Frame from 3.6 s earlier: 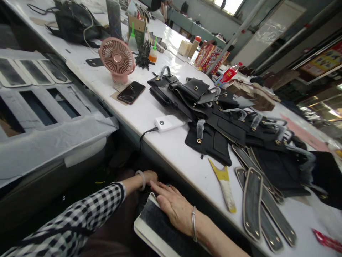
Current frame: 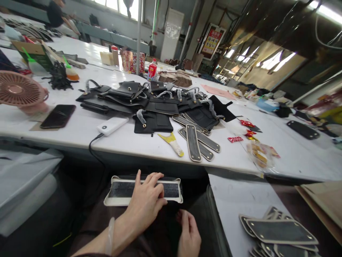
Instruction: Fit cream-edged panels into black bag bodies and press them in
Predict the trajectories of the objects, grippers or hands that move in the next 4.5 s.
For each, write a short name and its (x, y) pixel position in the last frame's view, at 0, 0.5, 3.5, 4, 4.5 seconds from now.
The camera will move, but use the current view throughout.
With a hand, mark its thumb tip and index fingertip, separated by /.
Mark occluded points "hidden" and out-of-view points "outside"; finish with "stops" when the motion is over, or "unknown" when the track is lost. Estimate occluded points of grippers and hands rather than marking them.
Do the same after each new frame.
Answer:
black bag with cream-edged panel: (143, 191) (143, 192) (142, 191) (146, 190) (145, 185)
left hand: (163, 200)/(162, 200) (150, 198)/(151, 201) (109, 173)/(109, 164) (157, 206)/(167, 170) (151, 197)/(168, 171)
right hand: (182, 211)/(178, 211) (154, 221)/(156, 204) (188, 201)/(189, 195) unknown

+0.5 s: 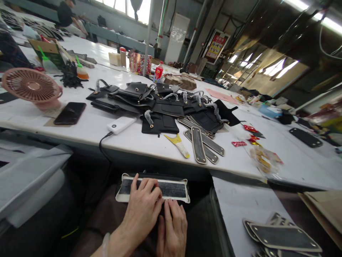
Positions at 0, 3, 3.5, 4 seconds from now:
black bag with cream-edged panel: (153, 190) (152, 190) (155, 189) (155, 183)
left hand: (161, 196)/(162, 199) (121, 171)/(119, 161) (166, 205)/(175, 170) (162, 196)/(176, 171)
right hand: (164, 219)/(166, 203) (196, 201)/(196, 196) unknown

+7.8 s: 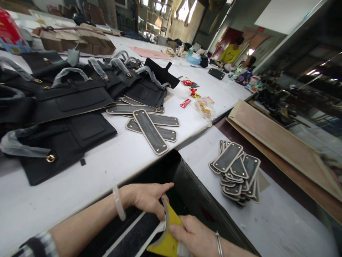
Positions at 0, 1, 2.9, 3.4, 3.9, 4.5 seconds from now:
black bag with cream-edged panel: (133, 241) (131, 242) outside outside outside outside
yellow scraper tool: (171, 237) (160, 239) hidden hidden (150, 188) (171, 197)
left hand: (162, 224)/(173, 183) (159, 220)/(174, 176) (154, 206)/(154, 220) unknown
right hand: (168, 227)/(168, 239) (160, 226)/(158, 244) unknown

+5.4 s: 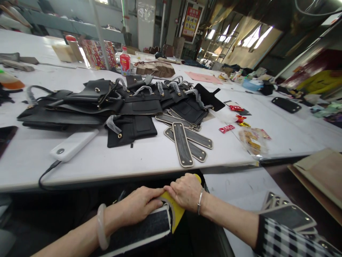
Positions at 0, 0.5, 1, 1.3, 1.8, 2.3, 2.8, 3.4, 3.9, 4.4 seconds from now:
black bag with cream-edged panel: (131, 232) (129, 235) (122, 238) (113, 245) (96, 250) (94, 249) (94, 244) (90, 248) (93, 252) (98, 247)
yellow scraper tool: (176, 205) (175, 212) (171, 219) (170, 208) (130, 211) (91, 217) (85, 218) (86, 219) (94, 222) (109, 222)
left hand: (163, 202)/(169, 201) (165, 203)/(169, 205) (164, 208)/(164, 209) (83, 199)/(103, 188) (46, 248)/(82, 232) (48, 254)/(47, 224) (55, 250)/(62, 223) (57, 249)/(66, 221) (58, 251)/(75, 226) (57, 239)/(82, 218)
right hand: (166, 186)/(176, 193) (167, 190)/(176, 197) (165, 194)/(174, 204) (164, 190)/(167, 195) (118, 194)/(132, 198) (68, 211)/(92, 203) (51, 232)/(79, 208) (48, 235)/(80, 210) (60, 229)/(90, 212) (87, 208)/(111, 207)

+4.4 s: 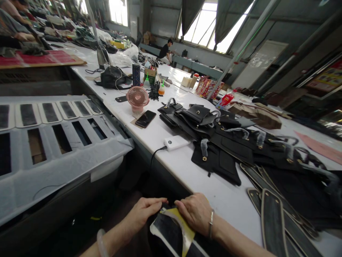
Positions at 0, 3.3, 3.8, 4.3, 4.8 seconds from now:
black bag with cream-edged panel: (176, 239) (190, 247) (197, 254) outside outside
yellow scraper tool: (185, 227) hidden (151, 251) (201, 229) (237, 213)
left hand: (164, 202)/(169, 200) (177, 196)/(183, 210) (182, 200)/(184, 211) (163, 184)/(173, 190) (158, 212)/(164, 197)

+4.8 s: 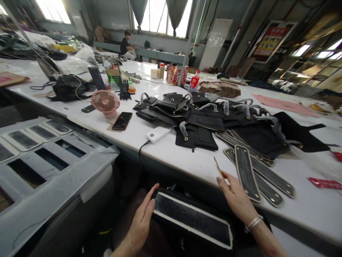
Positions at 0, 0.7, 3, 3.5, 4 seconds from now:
black bag with cream-edged panel: (192, 219) (185, 217) (212, 220) stops
yellow scraper tool: (221, 172) (213, 167) (204, 160) stops
studded black base panel: hidden outside outside hidden (317, 215)
left hand: (153, 198)/(157, 185) (157, 187)/(162, 184) unknown
right hand: (219, 176)/(218, 173) (229, 183)/(220, 181) outside unknown

